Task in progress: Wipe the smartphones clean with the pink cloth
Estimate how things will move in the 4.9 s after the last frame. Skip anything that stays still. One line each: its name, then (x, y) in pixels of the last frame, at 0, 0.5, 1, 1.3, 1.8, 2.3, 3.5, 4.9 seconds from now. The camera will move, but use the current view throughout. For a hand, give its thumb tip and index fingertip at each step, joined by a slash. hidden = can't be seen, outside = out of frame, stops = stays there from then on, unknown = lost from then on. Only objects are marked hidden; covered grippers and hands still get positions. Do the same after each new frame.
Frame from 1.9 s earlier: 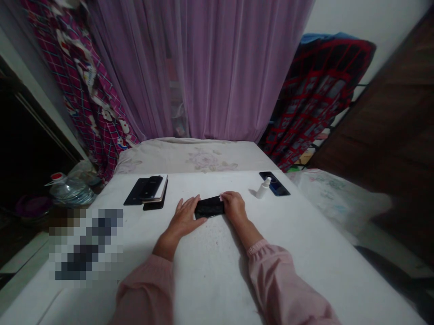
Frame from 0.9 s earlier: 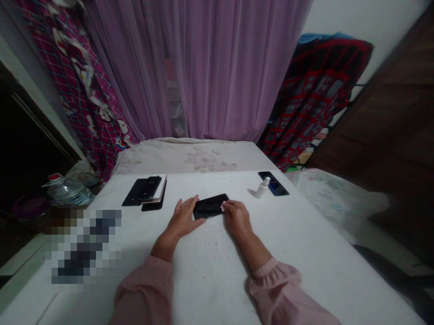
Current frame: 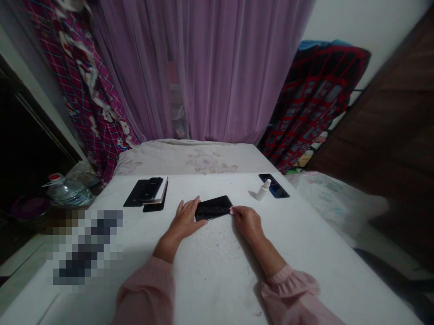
small pink cloth: (232, 211) (228, 201) (229, 202) (234, 202) (214, 205) (209, 206) (207, 207) (237, 199)
left hand: (204, 220)/(201, 197) (204, 219)/(201, 198) (203, 223)/(203, 202) (203, 216)/(203, 204) (202, 209)/(205, 205) (203, 209)/(206, 205) (203, 207)/(207, 206) (209, 222)/(200, 204)
right hand: (234, 210)/(229, 209) (229, 201)/(226, 199) (231, 201)/(228, 199) (237, 201)/(233, 198) (219, 203)/(214, 199) (215, 206)/(209, 201) (213, 211)/(206, 205) (239, 201)/(236, 198)

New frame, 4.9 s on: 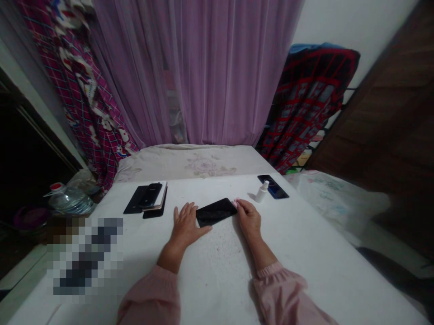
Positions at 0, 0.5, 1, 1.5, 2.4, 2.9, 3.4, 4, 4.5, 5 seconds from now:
small pink cloth: (236, 202) (237, 202) (233, 204) (233, 197) (233, 201) (216, 204) (237, 201) (232, 204) (227, 204) (226, 208)
left hand: (209, 226)/(200, 208) (204, 224)/(200, 204) (203, 220)/(199, 200) (199, 217)/(200, 200) (203, 214)/(204, 208) (200, 209)/(203, 206) (224, 199)/(221, 190) (218, 208)/(217, 205) (219, 210)/(221, 206) (224, 211)/(225, 209)
right hand: (238, 203)/(235, 200) (237, 201)/(235, 200) (235, 203)/(232, 202) (237, 197)/(233, 193) (232, 201)/(229, 199) (219, 206)/(214, 202) (239, 204)/(234, 196) (239, 208)/(231, 198) (233, 206)/(225, 200) (236, 209)/(227, 202)

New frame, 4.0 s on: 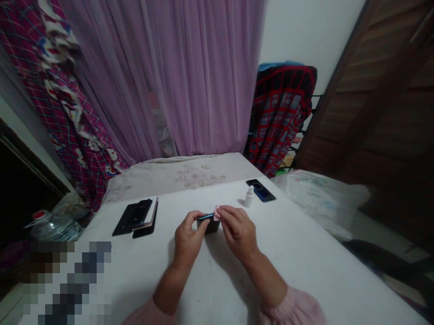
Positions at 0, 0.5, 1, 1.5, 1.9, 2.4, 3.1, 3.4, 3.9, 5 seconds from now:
dark teal smartphone: (208, 223) (209, 224) (211, 223) (212, 223) (214, 224) (217, 223) (189, 217) (195, 222) (216, 225) (215, 221)
small pink cloth: (216, 214) (212, 215) (212, 219) (212, 218) (217, 219) (220, 215) (235, 218) (233, 220) (237, 220) (229, 213)
left hand: (205, 220)/(204, 216) (205, 222)/(208, 217) (210, 222)/(212, 219) (212, 220)/(214, 219) (214, 223)/(216, 220) (214, 223)/(217, 220) (172, 210)/(172, 207) (177, 222)/(177, 218) (195, 236)/(198, 226) (204, 233)/(198, 214)
right hand: (223, 217)/(215, 208) (217, 216)/(210, 210) (221, 218)/(212, 212) (221, 219)/(213, 213) (225, 220)/(216, 214) (227, 220)/(218, 214) (239, 220)/(233, 215) (237, 221)/(231, 217) (240, 219)/(235, 216) (232, 214)/(229, 211)

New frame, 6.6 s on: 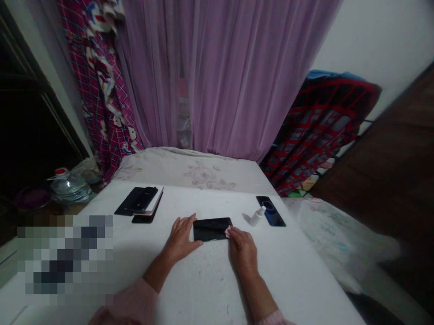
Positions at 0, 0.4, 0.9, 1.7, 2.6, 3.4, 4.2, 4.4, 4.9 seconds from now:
small pink cloth: (228, 232) (231, 235) (226, 240) (225, 230) (240, 228) (239, 229) (229, 216) (216, 216) (231, 220)
right hand: (231, 235)/(224, 230) (234, 236)/(230, 232) (230, 243)/(225, 236) (229, 236)/(223, 228) (241, 231)/(239, 225) (241, 232)/(239, 227) (230, 216)/(227, 213) (219, 217)/(215, 215) (232, 219)/(228, 216)

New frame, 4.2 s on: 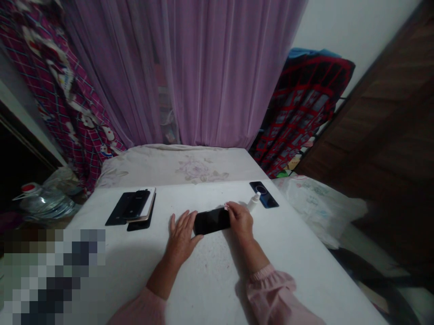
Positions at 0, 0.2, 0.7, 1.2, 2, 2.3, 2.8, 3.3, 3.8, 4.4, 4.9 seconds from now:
dark teal smartphone: (213, 221) (213, 221) (215, 221) (214, 221) (214, 222) (215, 222) (214, 222) (217, 229) (215, 233) stops
small pink cloth: (227, 207) (215, 209) (229, 210) (204, 214) (235, 213) (237, 220) (233, 209) (238, 222) (235, 227) (231, 232) (230, 226)
left hand: (198, 231)/(197, 212) (197, 231)/(197, 212) (198, 231)/(199, 212) (197, 231)/(199, 211) (197, 231)/(197, 212) (197, 232)/(198, 212) (195, 231)/(198, 213) (196, 236)/(201, 233) (199, 246)/(204, 246) (210, 242)/(209, 222) (210, 240)/(209, 222)
right hand: (228, 207)/(224, 204) (218, 210)/(213, 209) (230, 210)/(226, 208) (206, 215)/(201, 212) (234, 212)/(232, 210) (238, 221)/(235, 220) (233, 209)/(230, 208) (239, 223)/(234, 218) unknown

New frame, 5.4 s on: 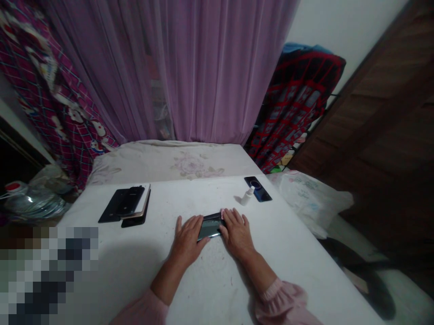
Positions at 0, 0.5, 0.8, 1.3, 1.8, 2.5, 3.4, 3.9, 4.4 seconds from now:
small pink cloth: (222, 214) (222, 213) (227, 224) (225, 218) (228, 220) (204, 215) (218, 212) (223, 226) (216, 226)
left hand: (205, 234)/(205, 217) (206, 235)/(205, 217) (206, 234)/(205, 216) (205, 234)/(204, 216) (202, 233)/(204, 217) (197, 236)/(200, 226) stops
right hand: (222, 226)/(222, 211) (222, 224)/(222, 211) (225, 235)/(226, 220) (224, 229)/(224, 217) (230, 227)/(227, 217) (206, 222)/(204, 212) (221, 216)/(217, 208) (223, 242)/(222, 225) (215, 242)/(215, 224)

